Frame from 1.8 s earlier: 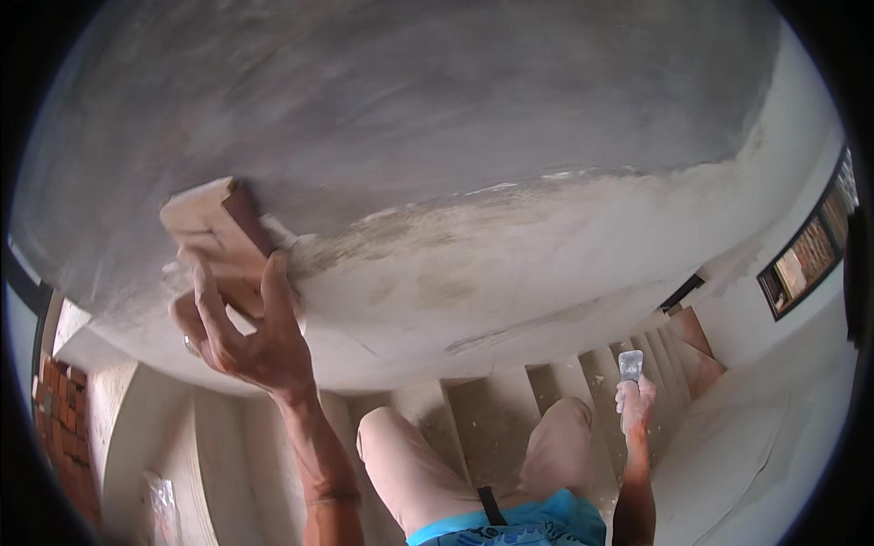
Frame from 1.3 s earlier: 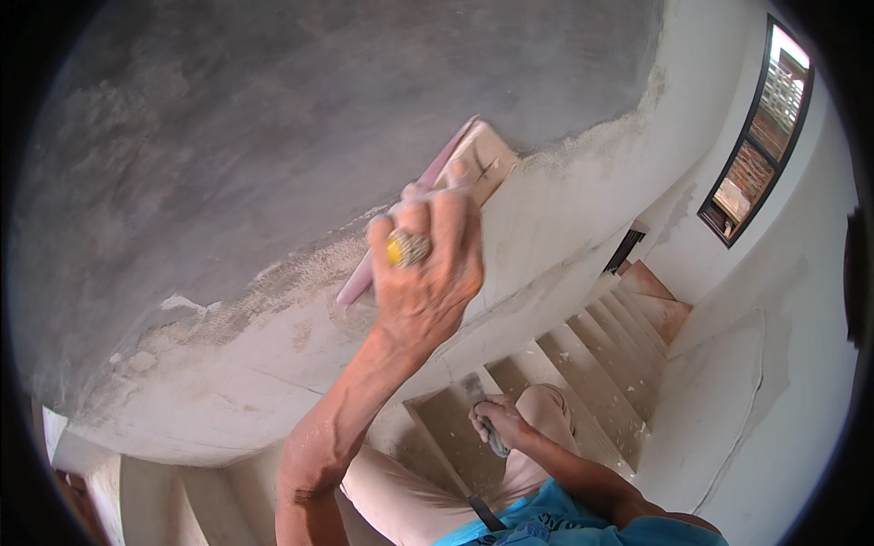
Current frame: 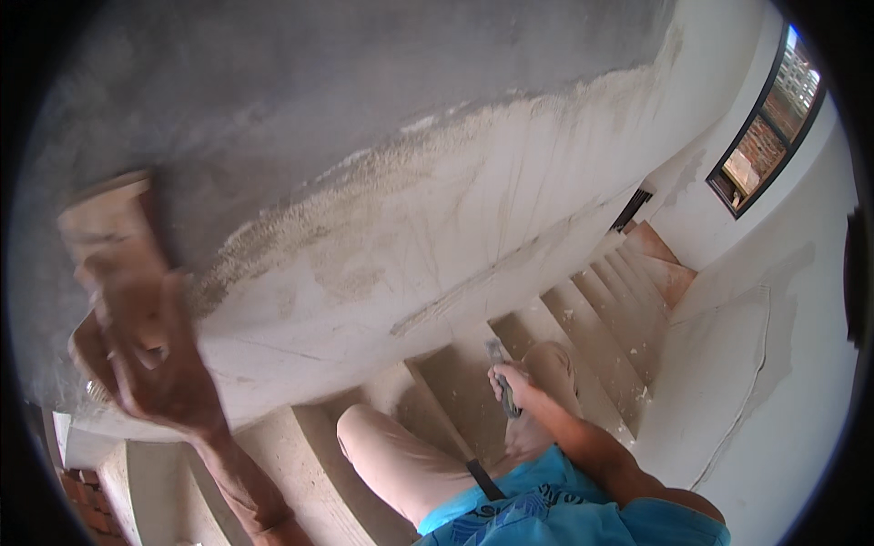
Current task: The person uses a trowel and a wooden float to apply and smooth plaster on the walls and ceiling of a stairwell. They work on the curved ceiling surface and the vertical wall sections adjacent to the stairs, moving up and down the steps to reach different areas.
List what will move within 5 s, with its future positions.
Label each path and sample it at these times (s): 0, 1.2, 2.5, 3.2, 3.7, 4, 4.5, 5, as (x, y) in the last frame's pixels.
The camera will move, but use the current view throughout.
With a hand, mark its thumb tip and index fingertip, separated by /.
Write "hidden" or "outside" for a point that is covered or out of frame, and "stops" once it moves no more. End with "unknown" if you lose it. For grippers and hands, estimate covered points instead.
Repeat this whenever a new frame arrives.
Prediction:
wooden float with sandpaper: (126, 266) (342, 308) (467, 235) (481, 246) (509, 190) (529, 139) (523, 179) (540, 184)
left hand: (176, 275)/(133, 268) (358, 310)/(318, 305) (477, 252)/(491, 225) (493, 258)/(502, 240) (528, 205)/(530, 189) (550, 153)/(556, 138) (536, 191)/(548, 174) (557, 190)/(560, 185)

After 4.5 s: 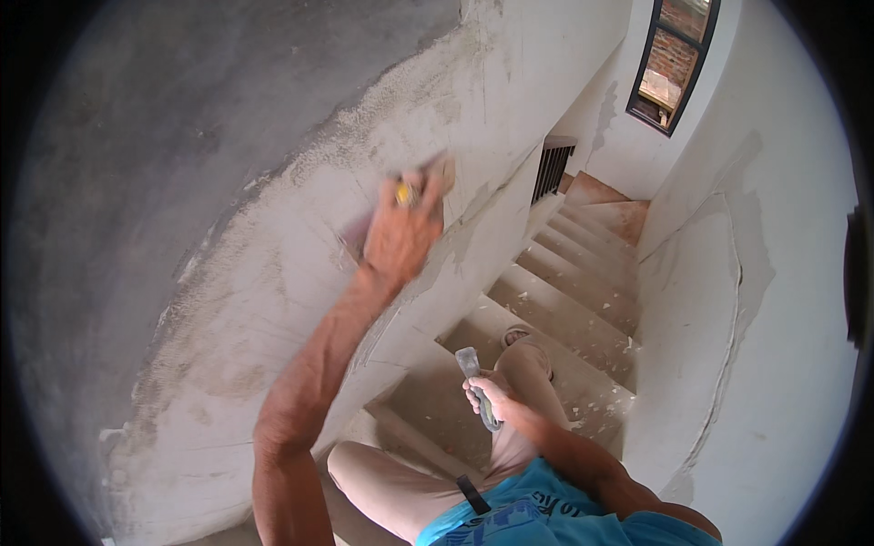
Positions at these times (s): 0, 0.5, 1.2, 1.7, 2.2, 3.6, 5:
wooden float with sandpaper: (400, 210) (429, 202) (445, 225) (463, 210) (470, 190) (363, 324) (294, 343)
metal putty knife: (477, 386) (477, 386) (481, 387) (479, 389) (479, 390) (474, 383) (502, 363)
left hand: (418, 216)/(425, 194) (448, 202)/(450, 195) (454, 238)/(455, 231) (475, 221)/(475, 213) (480, 207)/(481, 198) (371, 352)/(367, 319) (311, 381)/(275, 333)
right hand: (468, 380)/(466, 386) (470, 378)/(469, 385) (473, 381)/(471, 384) (473, 383)/(471, 388) (473, 383)/(470, 389) (468, 381)/(465, 374) (501, 367)/(489, 366)

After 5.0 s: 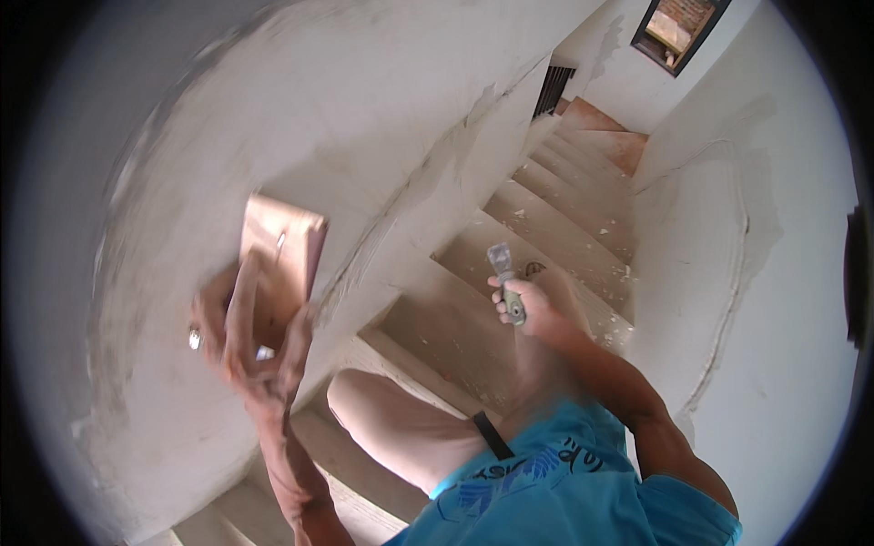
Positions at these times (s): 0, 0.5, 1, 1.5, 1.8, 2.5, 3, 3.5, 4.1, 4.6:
wooden float with sandpaper: (277, 270) (254, 335) (444, 59) (434, 58) (412, 63) (425, 63) (443, 65) (454, 80) (522, 27) hidden
metal putty knife: (507, 281) (521, 268) (610, 269) (642, 302) (634, 315) (646, 305) (663, 201) (590, 17) (612, 83) (641, 145)
left hand: (302, 316)/(253, 260) (278, 376)/(240, 313) (455, 113)/(451, 31) (430, 96)/(442, 33) (406, 100)/(423, 39) (428, 97)/(431, 38) (457, 98)/(434, 38) (463, 106)/(445, 51) (530, 63)/outside unknown
right hand: (506, 286)/(493, 285) (519, 269)/(514, 268) (611, 280)/(606, 268) (642, 303)/(638, 297) (631, 312)/(629, 302) (644, 303)/(639, 298) (664, 210)/(661, 197) (596, 35)/(595, 12) (615, 94)/(606, 78) (638, 155)/(633, 143)

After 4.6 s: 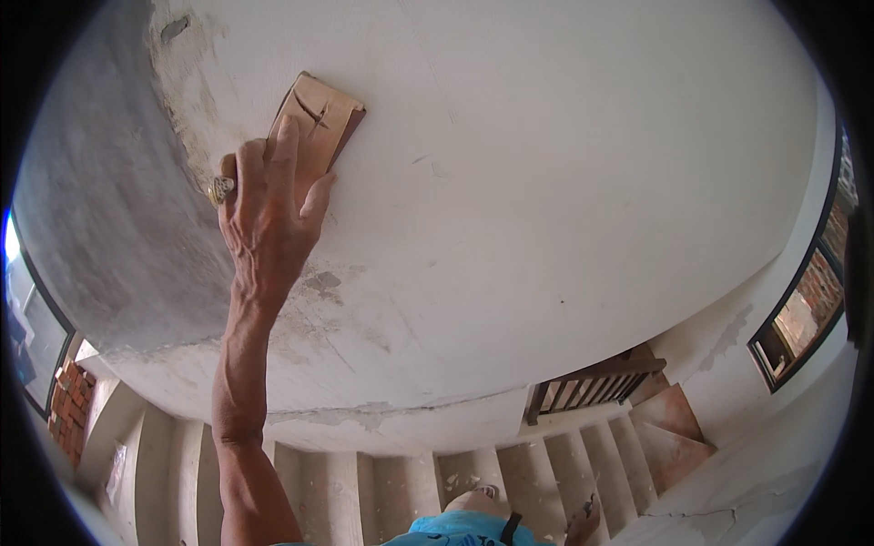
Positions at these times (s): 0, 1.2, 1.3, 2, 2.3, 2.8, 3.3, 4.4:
wooden float with sandpaper: (303, 143) (207, 27) (217, 29) (202, 59) outside outside outside outside
left hand: (322, 186)/(290, 133) (243, 42)/(211, 26) (247, 54)/(215, 38) (235, 68)/(202, 61) outside outside outside outside
right hand: (574, 513)/(587, 499) (567, 506)/(571, 499) (566, 505)/(570, 497) (574, 470)/(580, 462) (577, 465)/(582, 456) (577, 451)/(583, 442) (581, 451)/(586, 443) (578, 462)/(585, 453)

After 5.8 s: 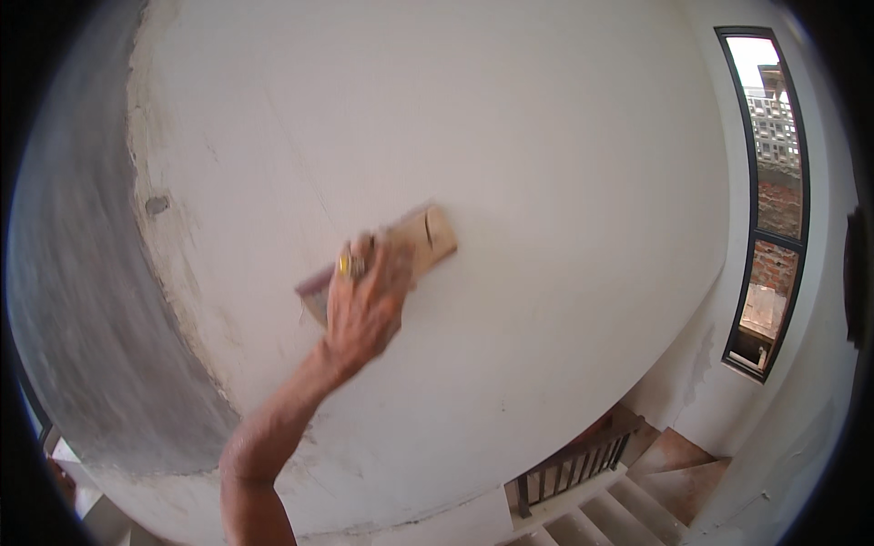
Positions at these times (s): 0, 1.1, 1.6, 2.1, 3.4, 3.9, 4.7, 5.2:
wooden float with sandpaper: (380, 263) (515, 139) (476, 143) (500, 275) (477, 391) (525, 385) (480, 435) (476, 418)
left hand: (397, 288)/(410, 254) (532, 163)/(535, 152) (519, 148)/(513, 133) (514, 289)/(522, 280) (480, 408)/(495, 391) (526, 399)/(538, 387) (484, 446)/(498, 432) (485, 431)/(497, 418)
right hand: outside/(608, 545) outside outside outside outside outside outside outside

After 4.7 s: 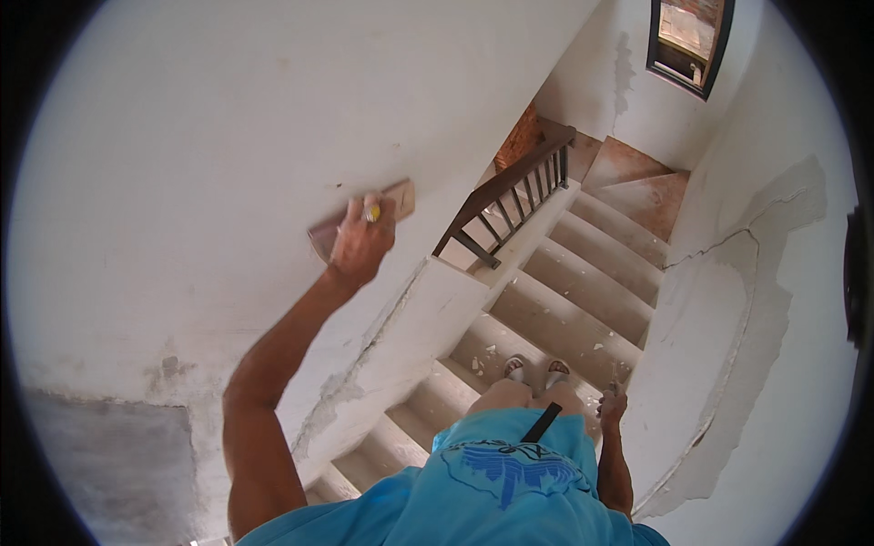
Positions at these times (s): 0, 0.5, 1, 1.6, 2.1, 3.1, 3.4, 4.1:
wooden float with sandpaper: (362, 220) (340, 206) (345, 187) (366, 292) (384, 475) (398, 479) (402, 477) (409, 480)
metal putty knife: (612, 390) (618, 382) (596, 353) (552, 300) (396, 226) (385, 219) (390, 220) (375, 226)
left hand: (375, 231)/(381, 206) (360, 214)/(364, 192) (360, 203)/(368, 180) (386, 305)/(384, 282) (398, 462)/(384, 470) (412, 479)/(399, 482) (414, 477)/(404, 480) (418, 479)/(408, 482)
right hand: (607, 394)/(611, 380) (614, 384)/(618, 370) (617, 383)/(619, 370) (557, 323)/(554, 288) (411, 264)/(400, 220) (398, 253)/(386, 213) (404, 253)/(391, 213) (395, 262)/(377, 224)

